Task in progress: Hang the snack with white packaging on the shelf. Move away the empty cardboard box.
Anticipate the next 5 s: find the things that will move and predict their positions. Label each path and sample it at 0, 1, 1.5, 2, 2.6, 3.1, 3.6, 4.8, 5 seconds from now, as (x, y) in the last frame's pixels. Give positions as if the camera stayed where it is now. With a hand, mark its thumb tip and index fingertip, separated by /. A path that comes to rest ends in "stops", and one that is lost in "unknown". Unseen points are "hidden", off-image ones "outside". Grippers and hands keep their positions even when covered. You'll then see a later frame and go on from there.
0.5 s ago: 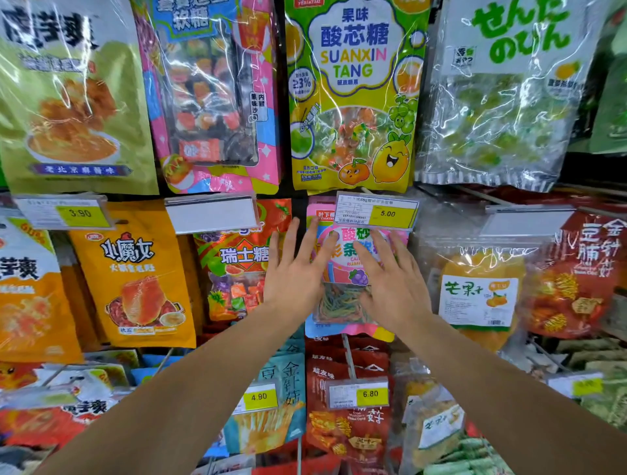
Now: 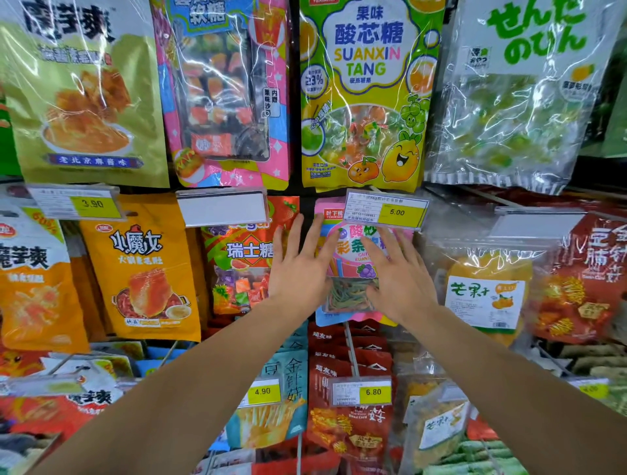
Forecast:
left hand: (329, 276)/(334, 226) (331, 299)/(327, 249) (303, 378)/(293, 331) outside outside outside outside outside unknown
right hand: (369, 282)/(366, 232) (362, 308)/(364, 256) (335, 396)/(351, 338) outside outside outside outside unknown

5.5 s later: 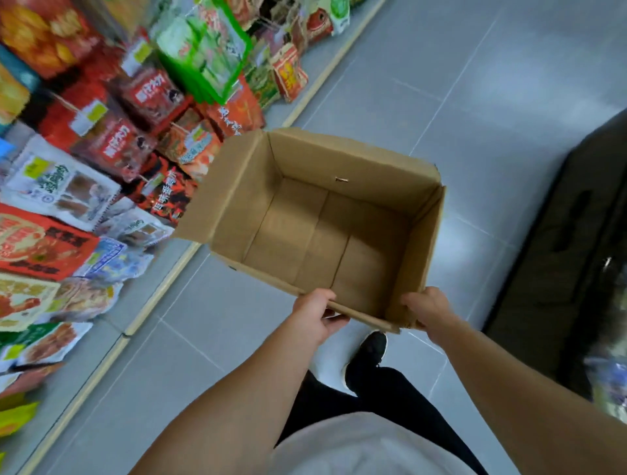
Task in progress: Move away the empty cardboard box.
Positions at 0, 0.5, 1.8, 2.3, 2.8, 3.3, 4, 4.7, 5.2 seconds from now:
empty brown cardboard box: (321, 232) (435, 144) outside outside outside outside outside outside outside
left hand: (337, 297)/(337, 299) (461, 171)/(457, 175) outside outside outside outside outside outside outside
right hand: (402, 301)/(408, 302) (520, 193)/(521, 197) outside outside outside outside outside outside outside

